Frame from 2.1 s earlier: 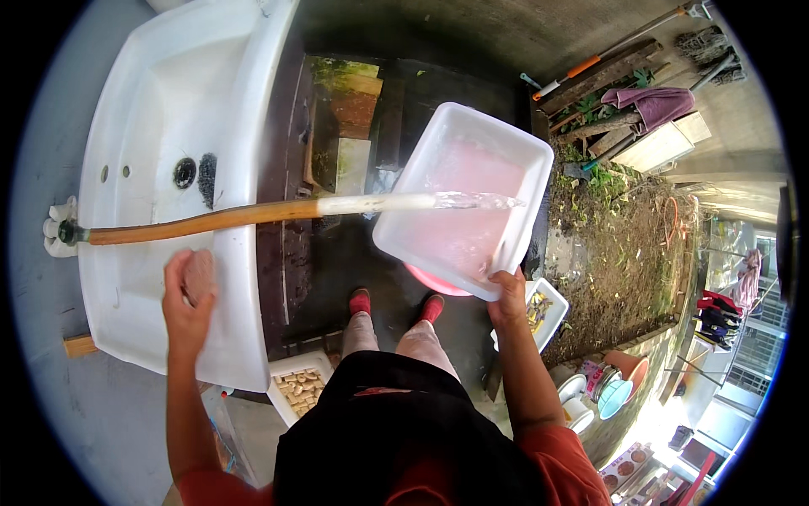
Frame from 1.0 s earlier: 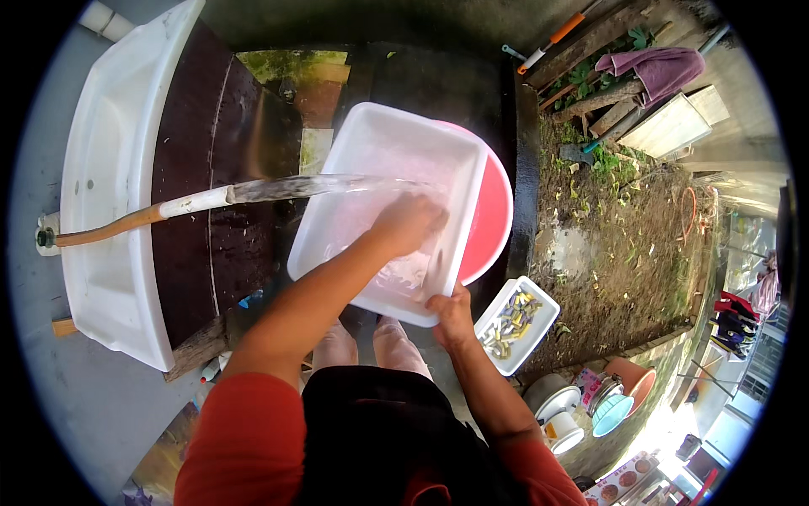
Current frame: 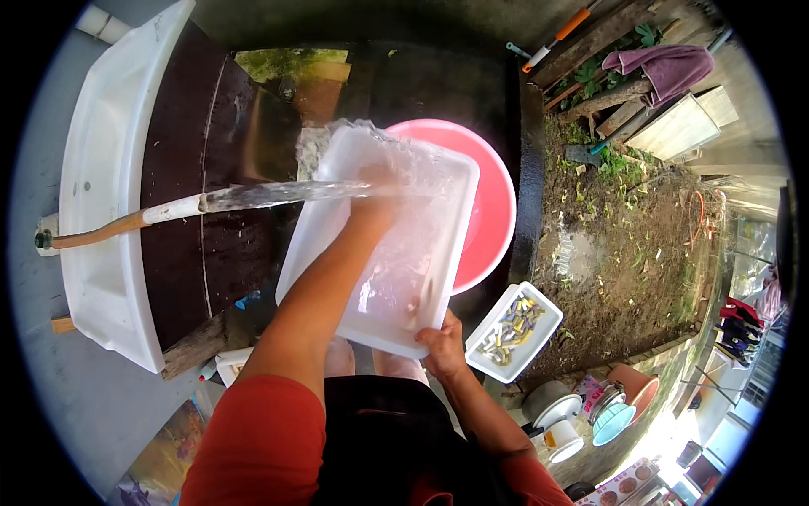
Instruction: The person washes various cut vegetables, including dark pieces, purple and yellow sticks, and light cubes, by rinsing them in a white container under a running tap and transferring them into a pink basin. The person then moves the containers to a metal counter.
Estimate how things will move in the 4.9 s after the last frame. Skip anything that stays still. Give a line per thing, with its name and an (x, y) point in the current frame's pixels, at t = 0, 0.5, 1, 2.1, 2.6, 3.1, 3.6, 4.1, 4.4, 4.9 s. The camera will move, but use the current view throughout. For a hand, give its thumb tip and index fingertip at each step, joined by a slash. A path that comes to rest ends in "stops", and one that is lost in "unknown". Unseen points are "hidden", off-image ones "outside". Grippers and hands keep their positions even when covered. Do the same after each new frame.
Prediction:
translucent white plastic tub: (382, 238) (393, 222) (415, 240) (441, 196) (445, 225) (467, 187) (468, 168) (478, 185) (478, 219) (445, 227)
brownish scrubbing pad: (435, 260) (455, 231) hidden hidden hidden (327, 225) (115, 258) (111, 233) (111, 233) hidden
left hand: (405, 189)/(396, 182) (454, 243)/(464, 219) (378, 155)/(377, 143) (407, 240)/(407, 240) (416, 259)/(418, 261) (335, 232)/(328, 209) (117, 261)/(105, 247) (201, 317)/(195, 295) (258, 336)/(255, 315) (426, 263)/(402, 213)
right hand: (417, 328)/(414, 309) (438, 316)/(433, 285) (456, 327)/(455, 289) (475, 278)/(478, 248) (477, 308)/(483, 268) (483, 255)/(492, 226) (482, 226)/(499, 195) (484, 250)/(510, 217) (480, 257)/(499, 249) (437, 270)/(426, 256)

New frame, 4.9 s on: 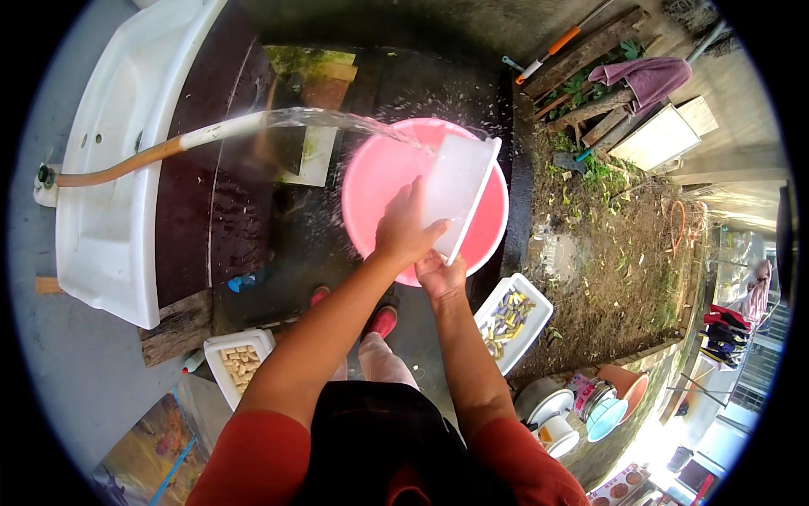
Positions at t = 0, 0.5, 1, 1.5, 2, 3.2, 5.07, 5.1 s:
translucent white plastic tub: (458, 196) (445, 159) (449, 182) (441, 191) (428, 205) (458, 193) (431, 205) (428, 208)
left hand: (442, 225)/(422, 178) (453, 205)/(442, 158) (427, 189)/(424, 163) (427, 182)/(418, 160) (409, 149)/(393, 131) (395, 131)/(403, 135) (435, 170)/(428, 143) (421, 159)/(412, 135)
right hand: (447, 240)/(436, 228) (429, 224)/(417, 218) (496, 193)/(474, 182) (505, 226)/(480, 210) (481, 238)/(466, 221) (527, 262)/(520, 233) (499, 228)/(475, 212) (500, 233)/(475, 215)

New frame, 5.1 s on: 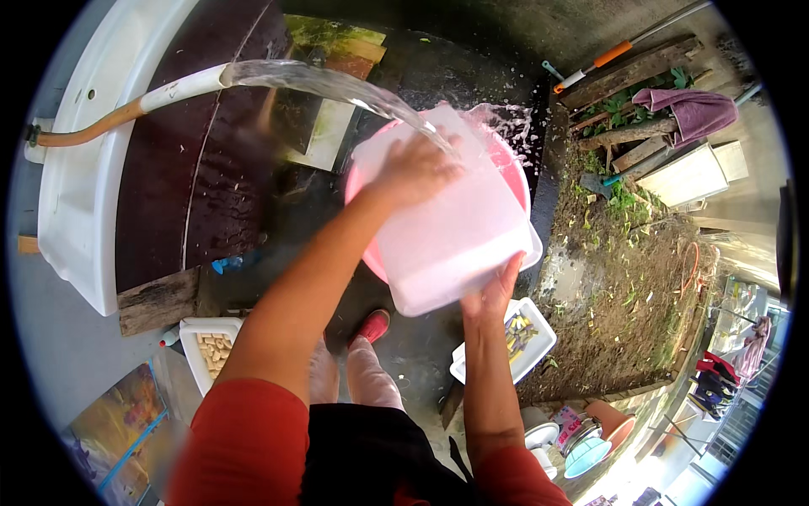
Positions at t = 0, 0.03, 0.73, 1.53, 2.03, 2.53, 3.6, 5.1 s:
translucent white plastic tub: (445, 213) (441, 216) (456, 202) (469, 187) (474, 216) (456, 186) (467, 148) (486, 312)
left hand: (455, 171)/(452, 138) (441, 155)/(434, 124) (464, 176)/(453, 139) (432, 158)/(411, 148) (409, 135)/(408, 138) (450, 189)/(451, 172) (411, 223)/(406, 183) (47, 139)/(40, 135)
right hand: (521, 253)/(495, 227) (522, 259)/(494, 232) (535, 246)/(510, 220) (532, 252)/(508, 222) (553, 277)/(526, 247) (468, 233)/(469, 233) (483, 224)/(479, 211) (493, 340)/(517, 353)

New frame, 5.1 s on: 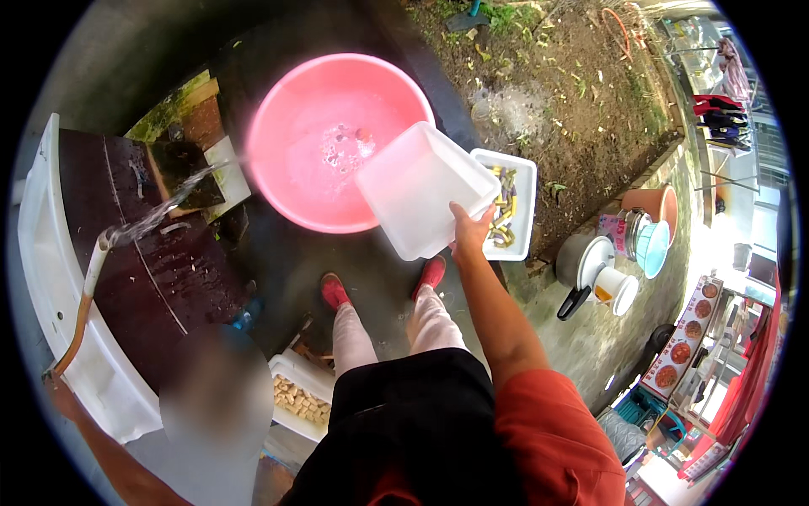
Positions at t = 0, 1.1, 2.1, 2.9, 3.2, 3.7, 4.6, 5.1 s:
translucent white plastic tub: (427, 190) (365, 221) (431, 207) (501, 160) (505, 163) (487, 159) (444, 159) (353, 202)
white rectangular plastic tray: (501, 206) (501, 206) (529, 192) (613, 122) (622, 126) (643, 129) (602, 170) (466, 187)
purple, yellow and white vegetable sticks: (502, 206) (502, 206) (516, 189) (589, 129) (556, 156) (481, 159) (425, 167) (329, 213)
right hand: (451, 207)/(486, 202) (460, 250)/(462, 245) (547, 239)/(548, 230) (617, 198)/(631, 184) (625, 205)/(643, 190) (636, 215)/(650, 203) (599, 222)/(614, 213) (504, 194)/(511, 185)

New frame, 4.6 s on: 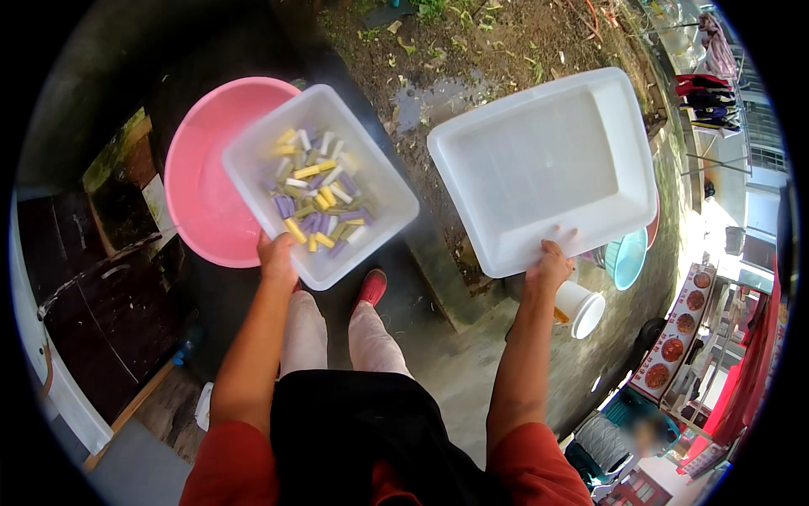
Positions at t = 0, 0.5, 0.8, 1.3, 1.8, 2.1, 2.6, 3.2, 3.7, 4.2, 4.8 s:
translucent white plastic tub: (320, 186) (243, 241) (260, 241) (145, 243) (144, 231) (134, 223) (147, 173) (172, 191) (171, 207) (181, 183) (187, 199)
white rectangular plastic tray: (546, 171) (393, 201) (403, 194) stops
purple, yellow and white vegetable sticks: (316, 192) (242, 244) (261, 244) (135, 251) (120, 251) (108, 244) (113, 199) (137, 208) (128, 222) (142, 209) (145, 216)
left hand: (290, 242)/(280, 218) (231, 298)/(219, 273) (249, 297)/(237, 278) (158, 297)/(150, 287) unknown
right hand: (542, 243)/(568, 227) (439, 206)/(449, 193) (364, 234)/(378, 215) (189, 272)/(193, 242) (179, 272)/(183, 248) (166, 272)/(172, 246) (178, 246)/(193, 199) (205, 264)/(216, 229) (200, 277)/(213, 238) (211, 262)/(222, 230) (214, 273)/(224, 234)

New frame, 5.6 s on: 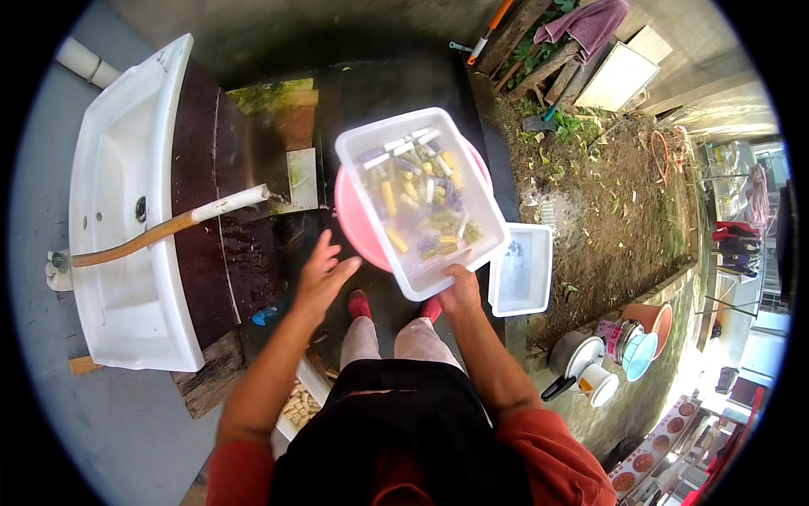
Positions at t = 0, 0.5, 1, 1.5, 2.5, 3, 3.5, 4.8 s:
translucent white plastic tub: (422, 202) (455, 245) (498, 260) (487, 254) (482, 238) (449, 256) (454, 258) (468, 266)
purple, yellow and white vegetable sticks: (420, 196) (454, 242) (494, 263) (483, 251) (478, 232) (449, 254) (454, 257) (465, 261)
left hand: (348, 256)/(326, 237) (432, 285)/(428, 261) (464, 296)/(466, 272) (458, 293)/(454, 273) (474, 193)/(476, 174) (449, 227)/(446, 205) (453, 233)/(454, 212) (464, 249)/(462, 228)
right hand: (449, 275)/(453, 249) (502, 234)/(515, 207) (467, 264)/(471, 227) (476, 280)/(469, 251) (522, 300)/(520, 280) (500, 308)/(494, 289) (505, 303)/(497, 289) (520, 285)/(511, 279)

